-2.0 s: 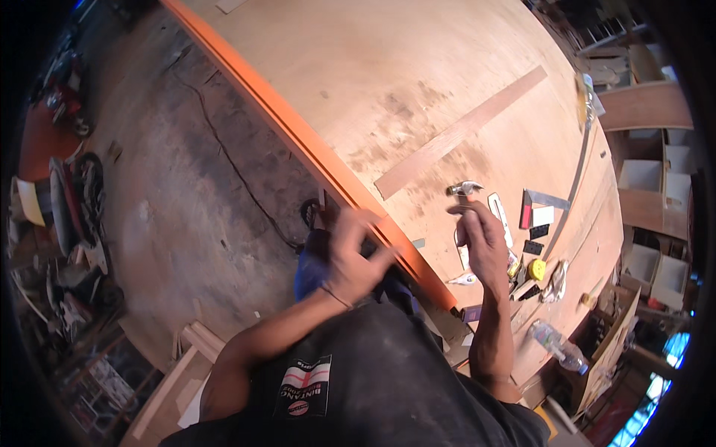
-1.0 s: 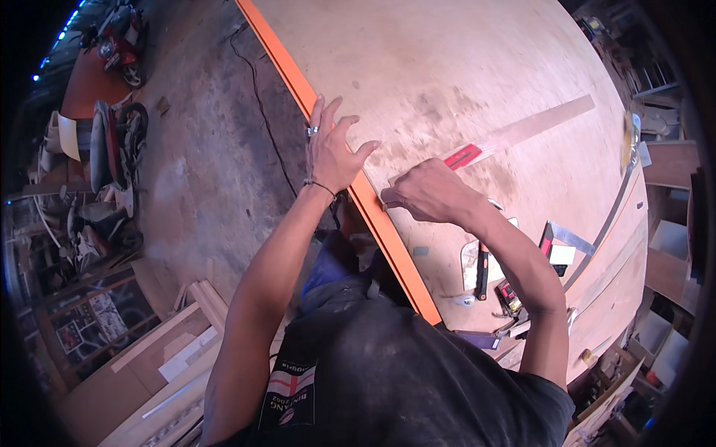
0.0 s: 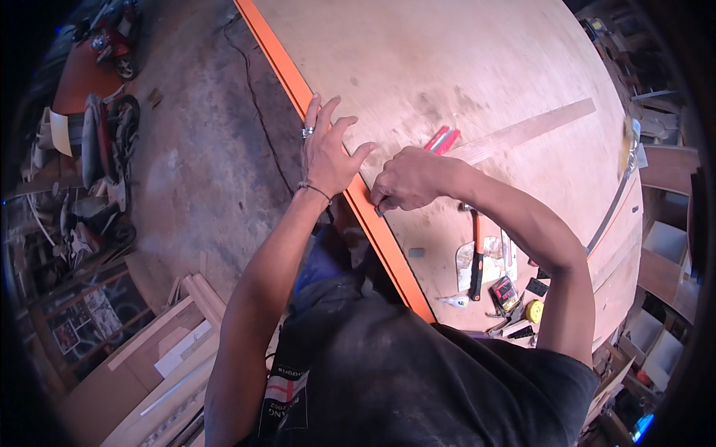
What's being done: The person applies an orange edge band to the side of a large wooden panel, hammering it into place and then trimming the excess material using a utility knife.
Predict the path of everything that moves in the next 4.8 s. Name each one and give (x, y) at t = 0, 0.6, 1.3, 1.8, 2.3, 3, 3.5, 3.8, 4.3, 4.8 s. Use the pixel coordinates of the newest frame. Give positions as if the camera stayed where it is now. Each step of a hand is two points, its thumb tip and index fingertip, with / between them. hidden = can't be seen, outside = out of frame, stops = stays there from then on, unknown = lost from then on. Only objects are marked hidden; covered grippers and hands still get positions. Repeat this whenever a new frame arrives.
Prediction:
red utility knife: (440, 144) (451, 156) (387, 216) (392, 216) (389, 211) (393, 216) (397, 225) (399, 229) (406, 242) (412, 253)
large orange-edged wooden panel: (333, 151) (335, 148) (335, 149) (336, 153) (335, 155) (340, 160) (344, 167) (348, 170) (349, 174) (348, 167)
left hand: (371, 146)/(357, 122) (372, 147)/(358, 124) (373, 145)/(359, 123) (373, 144)/(357, 123) (360, 133)/(353, 115) (344, 134)/(354, 113) stops
right hand: (385, 208)/(386, 205) (388, 211)/(390, 207) (391, 215)/(396, 217) (397, 216)/(403, 222) (391, 211)/(399, 212) (393, 216)/(405, 217) (398, 227)/(409, 226) (401, 233)/(411, 230) (407, 245)/(418, 244) (413, 255)/(423, 252)

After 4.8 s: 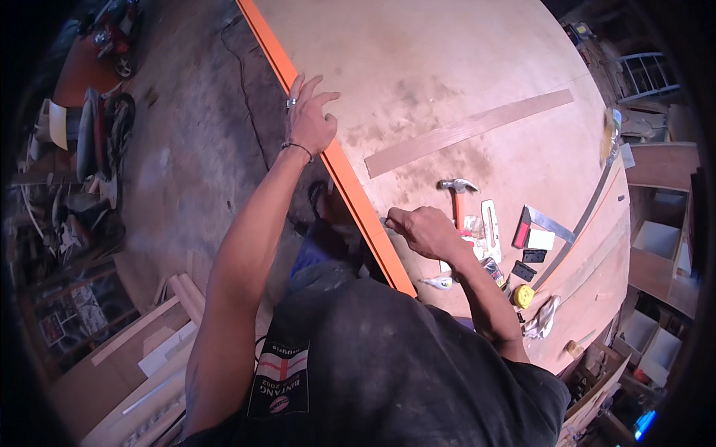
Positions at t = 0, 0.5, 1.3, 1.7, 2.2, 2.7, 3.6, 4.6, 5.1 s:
red utility knife: (389, 223) (465, 232) (464, 229) (456, 226) (460, 226) (461, 228) (459, 231) (434, 225) (434, 225)
large orange-edged wooden panel: (328, 145) (319, 133) (315, 126) (316, 126) (318, 131) (316, 129) (318, 130) (312, 124) (308, 109)
left hand: (324, 116)/(337, 96) (360, 204)/(370, 188) (359, 222)/(371, 211) (360, 223)/(370, 210) (363, 225)/(375, 211) (362, 224)/(374, 212) (361, 221)/(369, 211) (355, 218)/(364, 207) (369, 230)/(380, 217)
right hand: (390, 225)/(401, 223) (396, 220)/(399, 215) (397, 218)/(404, 219) (379, 219)/(390, 217) (377, 222)/(393, 221) (379, 222)/(396, 225) (380, 223)/(397, 225) (393, 212)/(398, 200) (378, 239)/(385, 231)

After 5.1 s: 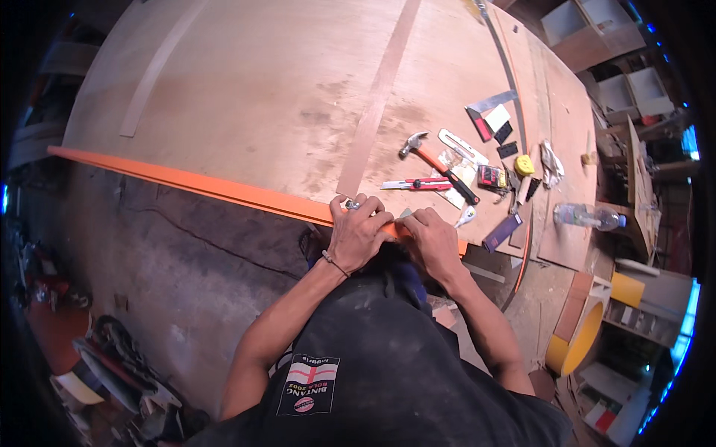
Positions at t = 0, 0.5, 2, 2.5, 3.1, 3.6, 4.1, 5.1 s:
red utility knife: (421, 184) (421, 184) (421, 184) (421, 184) (411, 185) (398, 175) (375, 206) (352, 207)
small orange edge band offcut: hidden hidden (379, 228) (415, 230) hidden hidden hidden (453, 208)
left hand: (390, 235)/(389, 221) (354, 232)/(357, 209) (359, 229)/(356, 217) (359, 232)/(356, 222) (356, 232)/(353, 219) (356, 233)/(349, 216) (343, 229)/(316, 183) (326, 205)/(300, 181)
right hand: (403, 235)/(402, 225) (398, 231)/(401, 220) (395, 239)/(399, 226) (419, 231)/(422, 224) (435, 199)/(439, 180) (418, 182)/(422, 170) (389, 204)/(383, 198) (371, 209)/(362, 204)

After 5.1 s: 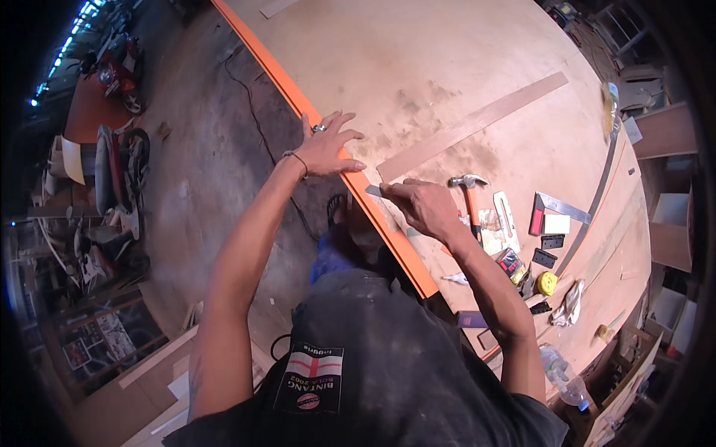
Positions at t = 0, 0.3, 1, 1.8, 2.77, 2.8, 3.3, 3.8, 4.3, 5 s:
red utility knife: (383, 193) (384, 195) (396, 214) (401, 223) (407, 225) (407, 225) (416, 230) stops
large orange-edged wooden panel: (324, 140) (331, 152) (339, 160) (330, 143) (325, 140) (326, 140) (325, 140) (326, 137) (328, 145) (331, 144)
left hand: (361, 170)/(359, 140) (361, 169)/(359, 138) (362, 170)/(360, 138) (371, 221)/(379, 207) (374, 218)/(373, 214) (373, 218)/(373, 214) (364, 215)/(365, 219) (364, 215)/(366, 214) (365, 213)/(366, 213) (367, 222)/(372, 216)
right hand: (389, 198)/(387, 191) (394, 199)/(385, 190) (407, 218)/(397, 209) (415, 229)/(401, 216) (413, 225)/(406, 216) (414, 225)/(407, 217) (398, 248)/(418, 234) (396, 246)/(421, 242) stops

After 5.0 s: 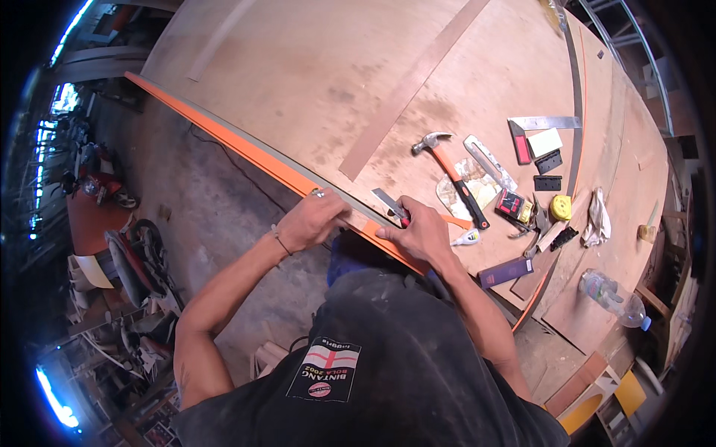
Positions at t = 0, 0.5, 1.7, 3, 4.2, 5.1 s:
red utility knife: (395, 210) (392, 208) (375, 166) (344, 210) (342, 215) (324, 248)
large orange-edged wooden panel: (280, 171) (276, 168) (249, 160) (259, 152) stops
left hand: (342, 225)/(342, 218) (349, 227)/(352, 228) (288, 264)/(281, 253) (325, 199)/(333, 181) stops
right hand: (376, 235)/(402, 218) (376, 233)/(398, 213) (359, 177)/(375, 170) (332, 221)/(343, 228) (328, 225)/(335, 233) (343, 217)/(331, 231)

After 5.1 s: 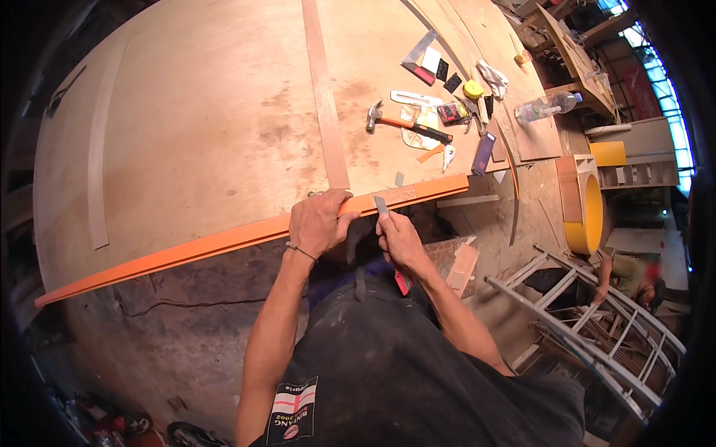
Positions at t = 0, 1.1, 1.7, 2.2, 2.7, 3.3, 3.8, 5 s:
red utility knife: (392, 248) (435, 226) (235, 253) (141, 262) (133, 266) (132, 282) (132, 282) (146, 319)
large orange-edged wooden panel: (257, 232) (186, 256) (146, 274) (130, 271) (113, 275) (123, 277) stops
left hand: (357, 213)/(347, 197) (359, 208)/(370, 193) (174, 252)/(163, 240) (125, 277)/(113, 262) (117, 281)/(110, 268) (119, 284)/(117, 270) stops
right hand: (383, 211)/(382, 233) (437, 182)/(427, 183) (206, 225)/(205, 232) (141, 267)/(150, 272) (134, 272)/(140, 268) (130, 289)/(137, 285) (132, 294)/(137, 295) (134, 286)/(143, 291)

